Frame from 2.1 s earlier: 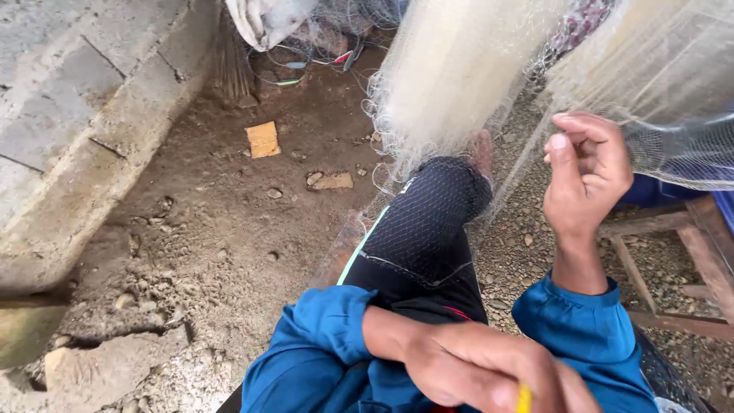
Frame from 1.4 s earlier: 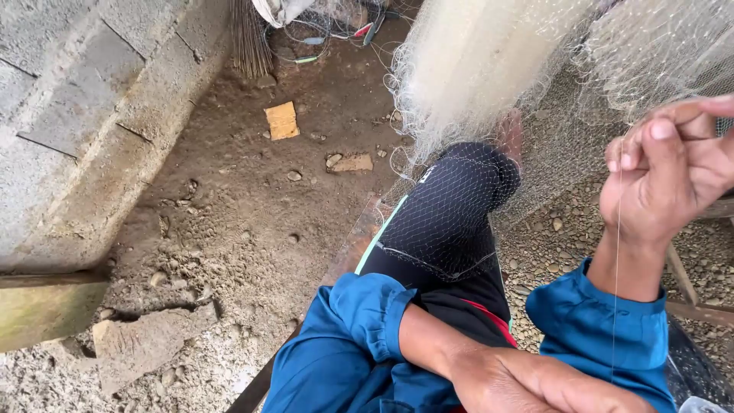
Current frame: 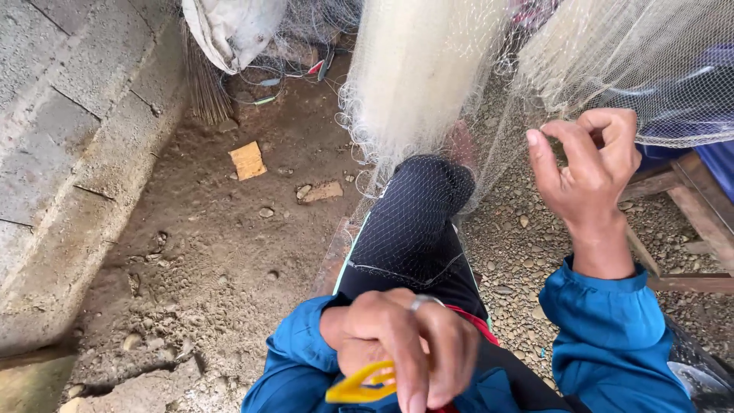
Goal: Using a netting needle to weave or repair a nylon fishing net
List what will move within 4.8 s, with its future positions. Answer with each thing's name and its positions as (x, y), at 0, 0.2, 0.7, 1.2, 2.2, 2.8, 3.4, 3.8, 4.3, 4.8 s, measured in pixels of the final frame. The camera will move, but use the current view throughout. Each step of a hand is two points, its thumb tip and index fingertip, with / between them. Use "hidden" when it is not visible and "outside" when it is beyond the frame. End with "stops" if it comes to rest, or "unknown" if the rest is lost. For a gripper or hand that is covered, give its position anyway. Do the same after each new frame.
yellow netting needle: (373, 381) (452, 170) (489, 133) (537, 118) (373, 109) (379, 248) (395, 278) (417, 202) (467, 110) (438, 154)
white nylon fishing net: (453, 78) (455, 75) (458, 67) (460, 59) (455, 67) (452, 73) (460, 72) (460, 74) (454, 66) (443, 65)
left hand: (398, 367)/(414, 392) (436, 198)/(453, 168) (479, 148)/(489, 123) (509, 140)/(539, 119) (347, 117)/(355, 114) (352, 237)/(377, 242) (392, 269)/(409, 282) (425, 217)/(440, 202) (483, 118)/(485, 117) (457, 160)/(457, 155)
right hand: (533, 131)/(548, 129) (545, 130)/(549, 134) (532, 129)/(537, 134) (503, 138)/(509, 148) (456, 107)/(456, 122) (485, 111)/(483, 117) (510, 106)/(511, 118) (515, 101)/(517, 116) (509, 98)/(514, 107) (501, 96)/(503, 87)

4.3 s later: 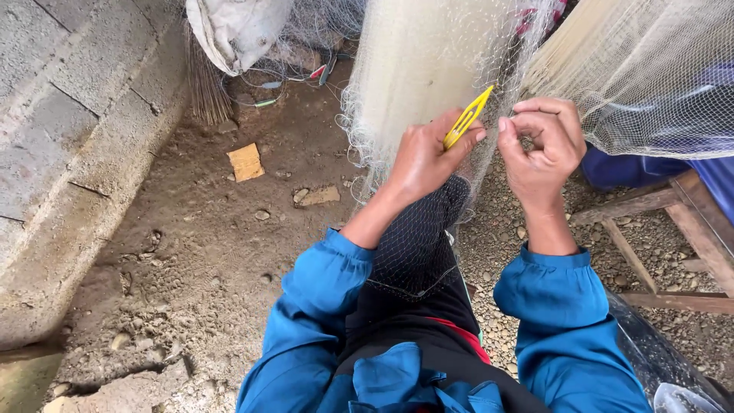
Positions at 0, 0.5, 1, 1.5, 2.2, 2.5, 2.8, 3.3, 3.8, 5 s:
yellow netting needle: (462, 123) (432, 167) (390, 280) (430, 272) (488, 280) (488, 160) (479, 157) (491, 164) (497, 160) (468, 156)
white nylon fishing net: (450, 78) (439, 76) (444, 76) (453, 84) (457, 88) (458, 86) (460, 85) (464, 86) (470, 84) (467, 69)
left hand: (478, 131)/(480, 130) (451, 173)/(451, 168) (418, 272)/(413, 245) (455, 275)/(463, 254) (493, 302)/(497, 237) (464, 169)/(485, 151) (462, 165)/(482, 154) (468, 175)/(488, 163) (476, 166)/(501, 156) (481, 150)/(524, 146)
right hand: (504, 112)/(510, 122) (497, 109)/(499, 100) (510, 108)/(505, 101) (517, 131)/(522, 127) (546, 148)/(539, 146) (542, 146)/(539, 145) (536, 148)/(534, 143) (543, 154)/(542, 147) (531, 155)/(530, 154) (509, 146)/(510, 145)

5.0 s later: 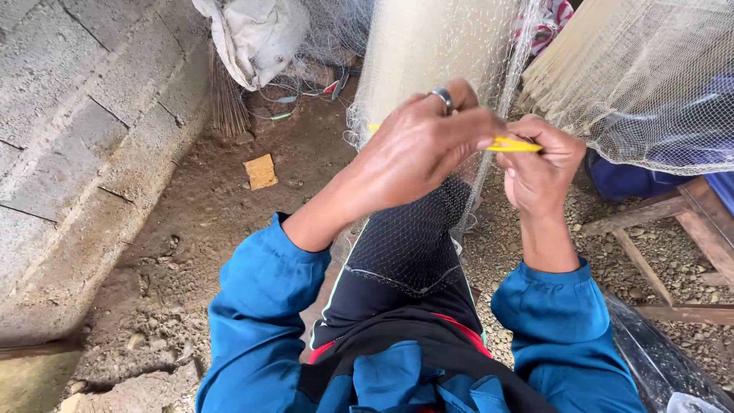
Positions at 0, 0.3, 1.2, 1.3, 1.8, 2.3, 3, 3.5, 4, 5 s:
yellow netting needle: (456, 138) (440, 147) (428, 261) (418, 266) (441, 275) (437, 285) (427, 156) (474, 150) (469, 153) (514, 140)
white nylon fishing net: (461, 69) (458, 80) (456, 87) (456, 87) (460, 87) (454, 87) (452, 87) (454, 88) (461, 85) (464, 78)
left hand: (468, 132)/(505, 126) (493, 165)/(503, 180) (428, 263)/(439, 236) (442, 266)/(453, 241) (460, 276)/(486, 257) (461, 290)/(483, 273) (428, 179)/(454, 154) (464, 160)/(489, 142) (461, 162)/(484, 145) (519, 141)/(540, 125)
right hand: (502, 138)/(502, 137) (496, 136)/(496, 137) (502, 135)/(503, 129) (499, 140)/(501, 132) (511, 144)/(510, 134) (520, 149)/(508, 148) (535, 152)/(535, 140) (529, 150)/(519, 141) (528, 150)/(520, 143) (525, 153)/(513, 156)

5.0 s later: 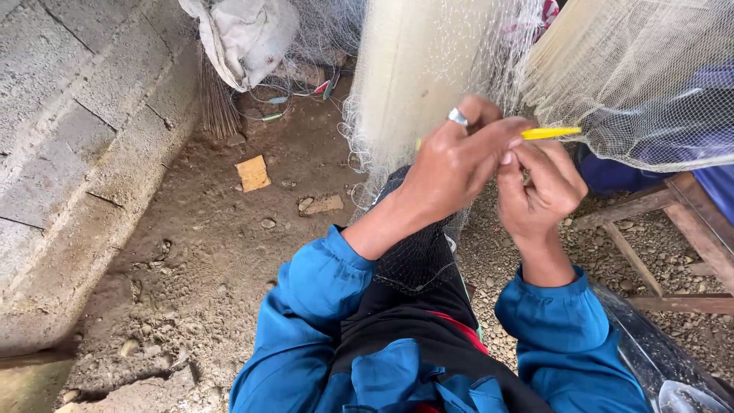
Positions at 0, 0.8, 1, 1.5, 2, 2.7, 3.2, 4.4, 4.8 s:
yellow netting needle: (505, 138) (451, 180) (461, 222) (449, 181) (404, 264) (440, 280) (446, 291) (449, 292) (444, 243)
white nylon fishing net: (454, 76) (446, 84) (442, 84) (443, 82) (442, 87) stops
left hand: (510, 138)/(530, 122) (480, 183)/(503, 193) (493, 236)/(495, 243) (493, 202)/(508, 205) (395, 274)/(411, 264) (437, 286)/(463, 257) (443, 295)/(475, 272) (448, 297)/(480, 276) (425, 241)/(458, 221)
right hand: (516, 150)/(505, 153) (521, 139)/(503, 139) (516, 140)/(496, 144) (520, 141)/(501, 140) (517, 141)/(501, 136) (506, 147)/(497, 147) (502, 155)/(503, 152) (513, 152)/(517, 152) (516, 135)/(520, 138)

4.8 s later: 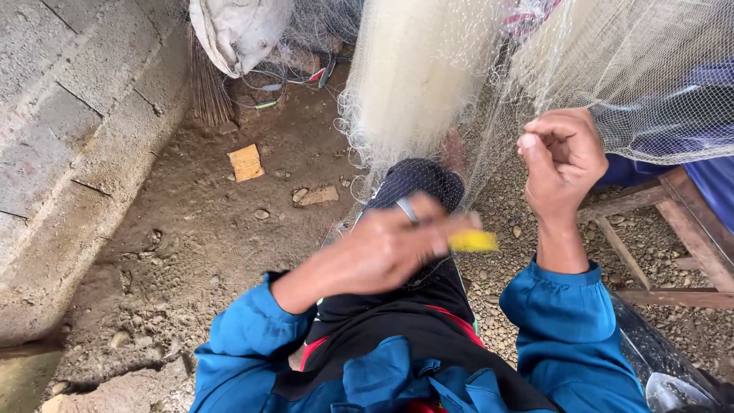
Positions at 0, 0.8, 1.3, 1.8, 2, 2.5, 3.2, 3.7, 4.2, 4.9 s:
yellow netting needle: (454, 241) (506, 79) (517, 168) (418, 348) (425, 362) (422, 385) (431, 378) (440, 379) (440, 373) (451, 372)
white nylon fishing net: (448, 78) (473, 64) (474, 71) (462, 78) (454, 78) (453, 81) (434, 78) (433, 78) (436, 78) (430, 75)
left hand: (434, 238)/(470, 219) (540, 99)/(545, 108) (541, 194)/(557, 209) (413, 341)/(429, 342) (419, 358)/(439, 359) (418, 379)/(434, 383) (423, 371)/(444, 371) (431, 373)/(455, 371) (431, 367)/(455, 366) (442, 367)/(467, 367)
right hand: (529, 129)/(533, 132) (553, 129)/(550, 128) (538, 155)/(533, 142) (520, 126)/(518, 118) (506, 125)/(506, 117) (502, 135)/(509, 126) (453, 127)/(457, 115) (432, 130)/(444, 118) (422, 124)/(429, 119) (411, 126)/(422, 118)

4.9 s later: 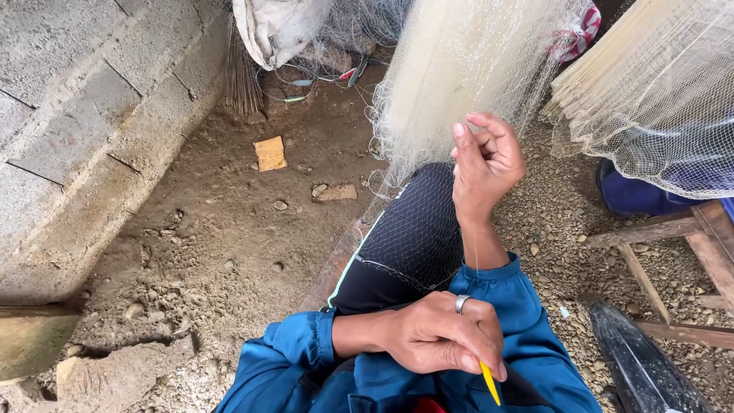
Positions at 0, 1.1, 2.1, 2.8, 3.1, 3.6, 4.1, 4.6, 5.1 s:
yellow netting needle: (484, 369) (429, 141) (525, 147) (433, 292) (424, 267) (471, 327) (461, 340) (351, 225) (342, 179)
left hand: (475, 364)/(500, 366) (442, 138)/(460, 135) (549, 161)/(549, 158) (429, 284)/(442, 290) (417, 259)/(431, 269) (470, 322)/(481, 322) (458, 332)/(471, 335) (346, 218)/(370, 223) (331, 169)/(350, 172)
right hand: (458, 125)/(470, 118) (506, 144)/(504, 141) (502, 143)/(500, 140) (516, 143)/(516, 133) (524, 153)/(522, 147) (505, 146)/(507, 145) (520, 131)/(515, 127) (505, 105)/(506, 91) (579, 112)/(596, 116)

